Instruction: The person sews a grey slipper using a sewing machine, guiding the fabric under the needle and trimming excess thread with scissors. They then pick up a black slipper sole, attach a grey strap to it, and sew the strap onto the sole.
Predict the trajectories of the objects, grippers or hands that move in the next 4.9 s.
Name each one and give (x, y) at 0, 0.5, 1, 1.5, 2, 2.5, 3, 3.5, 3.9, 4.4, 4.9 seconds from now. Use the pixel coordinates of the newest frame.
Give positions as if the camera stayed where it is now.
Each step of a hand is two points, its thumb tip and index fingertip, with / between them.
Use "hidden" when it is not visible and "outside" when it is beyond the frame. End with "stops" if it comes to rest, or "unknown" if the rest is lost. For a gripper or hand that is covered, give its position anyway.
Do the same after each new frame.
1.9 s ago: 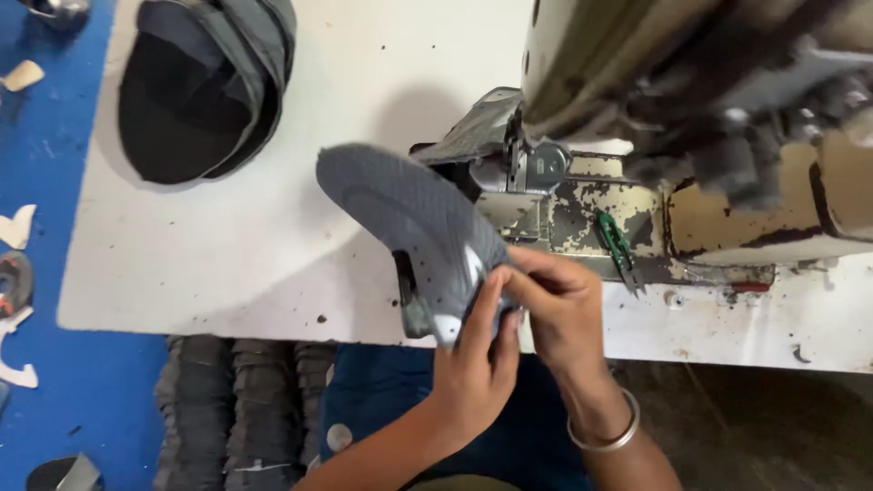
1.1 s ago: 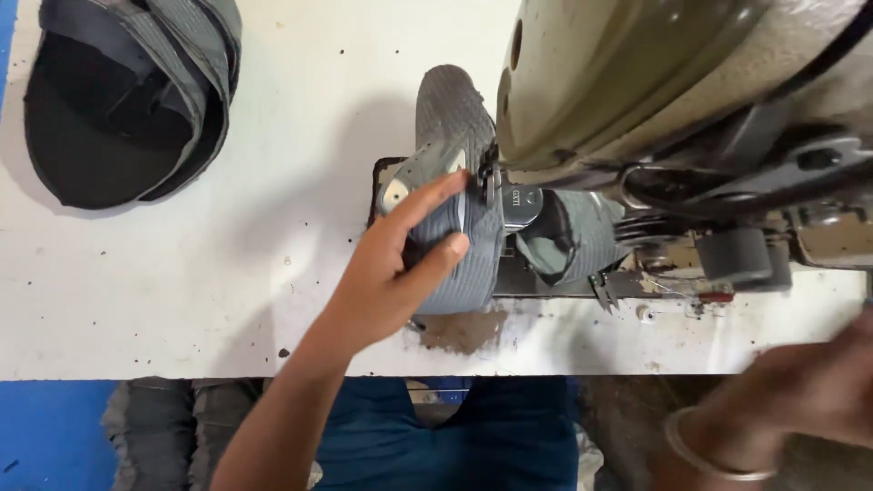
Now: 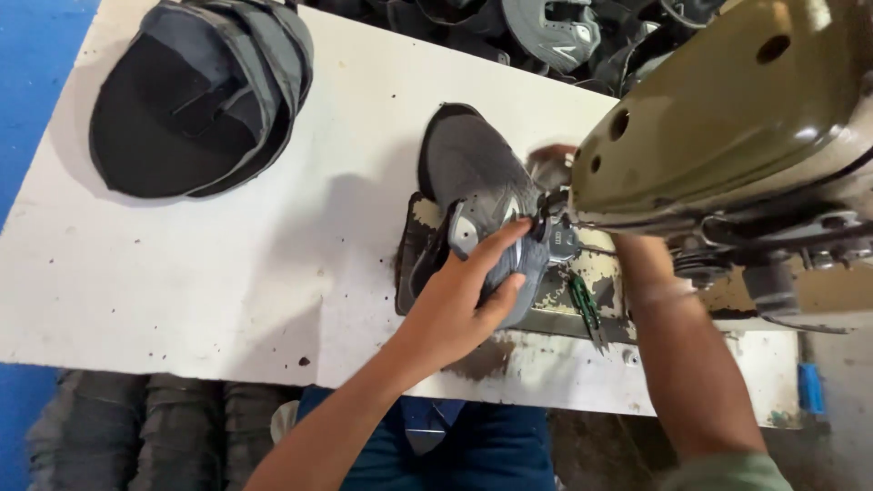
grey fabric shoe upper: (457, 134) (507, 119) hidden hidden hidden hidden hidden hidden hidden hidden hidden
grey fabric shoe upper: (491, 218) (487, 223) (489, 251) (469, 279) (475, 273) (469, 255) (458, 244) (466, 231) (461, 217) (467, 216) (468, 204)
grey fabric shoe upper: (184, 109) (184, 109) (184, 109) (184, 109) (184, 109) (184, 109) (184, 109) (184, 109) (184, 109) (184, 109) (174, 83)
left hand: (523, 284)/(526, 226) (512, 280)/(511, 220) (485, 382)/(477, 349) (449, 350)/(463, 305) (469, 318)/(470, 259) (469, 278)/(464, 223) (468, 314)/(468, 269) (480, 290)/(456, 243) (491, 267)/(472, 222) (517, 179)/(532, 152) (282, 111)/(231, 48)
right hand: (542, 185)/(527, 155) (557, 192)/(545, 171) (631, 239)/(620, 234) (513, 312)/(499, 276) (501, 323)/(493, 281) (470, 352)/(464, 327) (497, 302)/(485, 283) (495, 305)/(483, 282) (505, 302)/(491, 285) (477, 342)/(472, 338) (470, 332)/(466, 336)

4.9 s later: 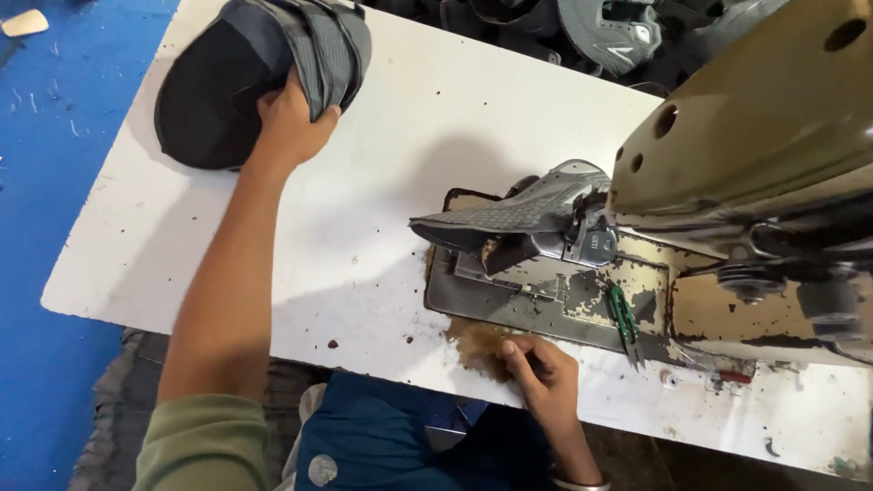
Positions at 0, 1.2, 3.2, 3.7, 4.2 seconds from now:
grey fabric shoe upper: (245, 85) (426, 416) (545, 211) (526, 260) (526, 260)
left hand: (340, 114)/(299, 54) (432, 486)/(416, 424) (533, 272)/(522, 213) (659, 72)/(654, 161) outside/(663, 105)
right hand: (508, 347)/(504, 351) (461, 477)/(457, 451) unknown

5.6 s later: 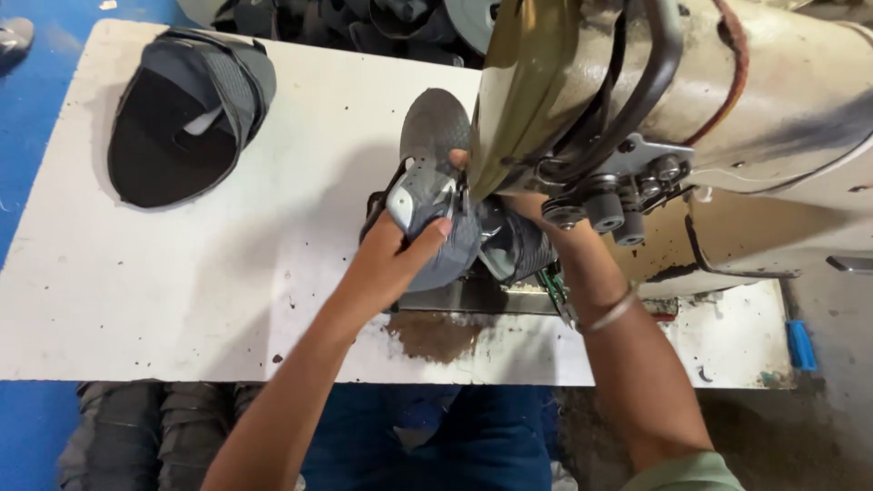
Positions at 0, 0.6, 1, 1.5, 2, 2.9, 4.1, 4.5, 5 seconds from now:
grey fabric shoe upper: (436, 198) (431, 203) (430, 201) (430, 207) (438, 192) (436, 265) (426, 240) (420, 227) (420, 238)
left hand: (441, 218)/(441, 212) (436, 227)/(439, 231) (433, 222)/(434, 236) (435, 216)/(429, 246) (438, 209)/(437, 213) (429, 308)/(426, 259) (441, 296)/(439, 259) (436, 248)/(426, 210) (444, 257)/(419, 220)
right hand: (457, 163)/(468, 160) (591, 154)/(578, 144) (569, 194)/(560, 192) (515, 238)/(532, 198) (540, 165)/(543, 169) (464, 298)/(455, 259) (463, 290)/(455, 270) (456, 305)/(446, 285) (466, 277)/(453, 270)

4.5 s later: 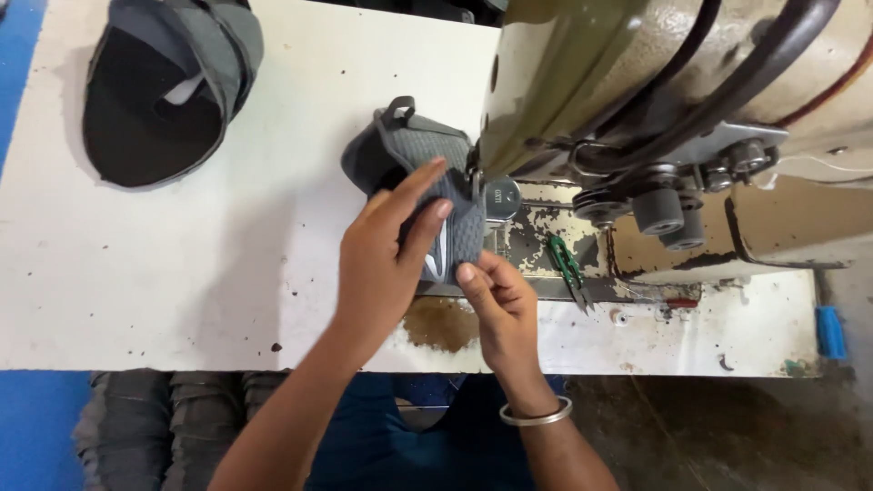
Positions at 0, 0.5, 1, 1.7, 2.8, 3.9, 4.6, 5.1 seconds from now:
grey fabric shoe upper: (430, 184) (429, 197) (435, 196) (430, 178) (430, 178) (430, 178) (430, 178) (524, 223)
grey fabric shoe upper: (164, 93) (164, 93) (164, 93) (172, 111) (386, 398) (454, 160) (453, 149) (456, 151)
left hand: (446, 209)/(437, 164) (455, 220)/(429, 176) (491, 136)/(508, 116) (279, 118)/(247, 81) (393, 445)/(343, 382) (500, 248)/(474, 186) (470, 212)/(469, 157) (467, 217)/(466, 158)
right hand: (466, 274)/(456, 250) (479, 243)/(464, 235) (463, 322)/(459, 324) (451, 315)/(455, 325) (415, 449)/(421, 423) (501, 205)/(531, 207) (813, 277)/(842, 282) (516, 226)/(539, 196)

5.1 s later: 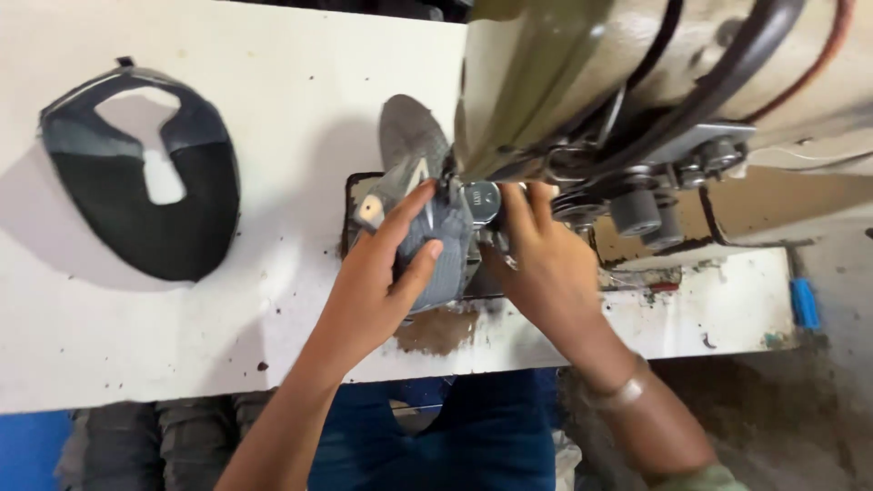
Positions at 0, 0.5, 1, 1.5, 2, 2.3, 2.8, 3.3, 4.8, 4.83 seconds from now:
grey fabric shoe upper: (420, 202) (411, 176) (414, 234) (423, 254) (421, 234) (409, 222) (397, 220) (401, 216) (403, 184) (403, 184)
grey fabric shoe upper: (147, 177) (147, 177) (147, 177) (147, 177) (147, 177) (147, 177) (147, 177) (147, 177) (204, 312) (220, 322)
left hand: (442, 247)/(436, 184) (430, 253)/(413, 193) (407, 330)/(419, 299) (408, 319)/(397, 252) (410, 273)/(398, 207) (393, 259)/(376, 210) (411, 276)/(402, 232) (419, 270)/(383, 229) (263, 358)/(258, 316) (268, 374)/(272, 332)
right hand: (495, 238)/(516, 206) (536, 134)/(546, 112) (470, 270)/(444, 261) (448, 300)/(440, 249) (439, 316)/(431, 282) (426, 319)/(420, 291) (437, 276)/(425, 253) (442, 286)/(429, 265) (447, 329)/(449, 322) (445, 332)/(448, 322)

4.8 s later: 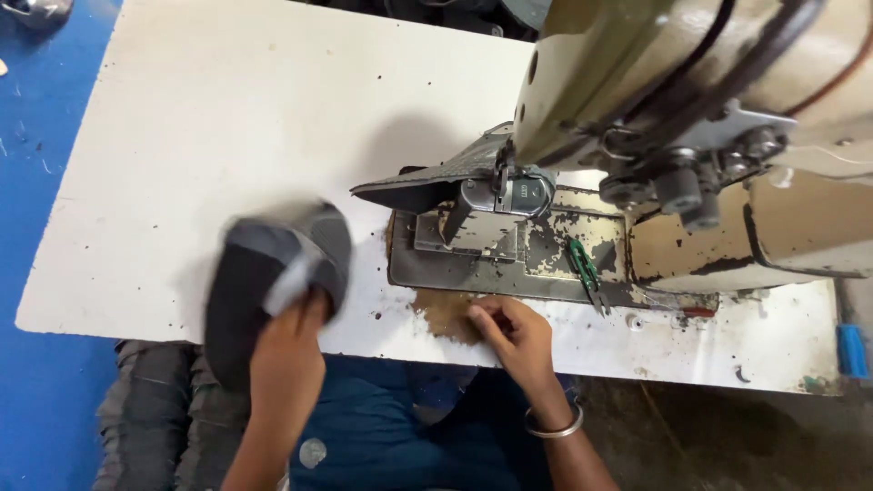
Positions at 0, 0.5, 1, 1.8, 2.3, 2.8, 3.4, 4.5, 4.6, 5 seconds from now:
grey fabric shoe upper: (273, 284) (396, 355) (414, 348) (458, 194) (476, 167) (457, 169) (443, 163) (457, 225) (457, 225) (444, 178)
green thread snips: (585, 273) (585, 273) (585, 273) (585, 273) (585, 273) (585, 273) (585, 273) (581, 279) (595, 284) (590, 298)
left hand: (309, 334)/(318, 296) (356, 416)/(362, 401) (417, 443)/(404, 400) (506, 275)/(481, 216) (475, 206)/(481, 158) (464, 220)/(467, 166) (457, 217)/(462, 164) outside/(529, 35) outside (501, 193)/(483, 144)
right hand: (475, 314)/(478, 308) (423, 460)/(429, 427) (451, 437)/(450, 420) (514, 241)/(535, 232) unknown

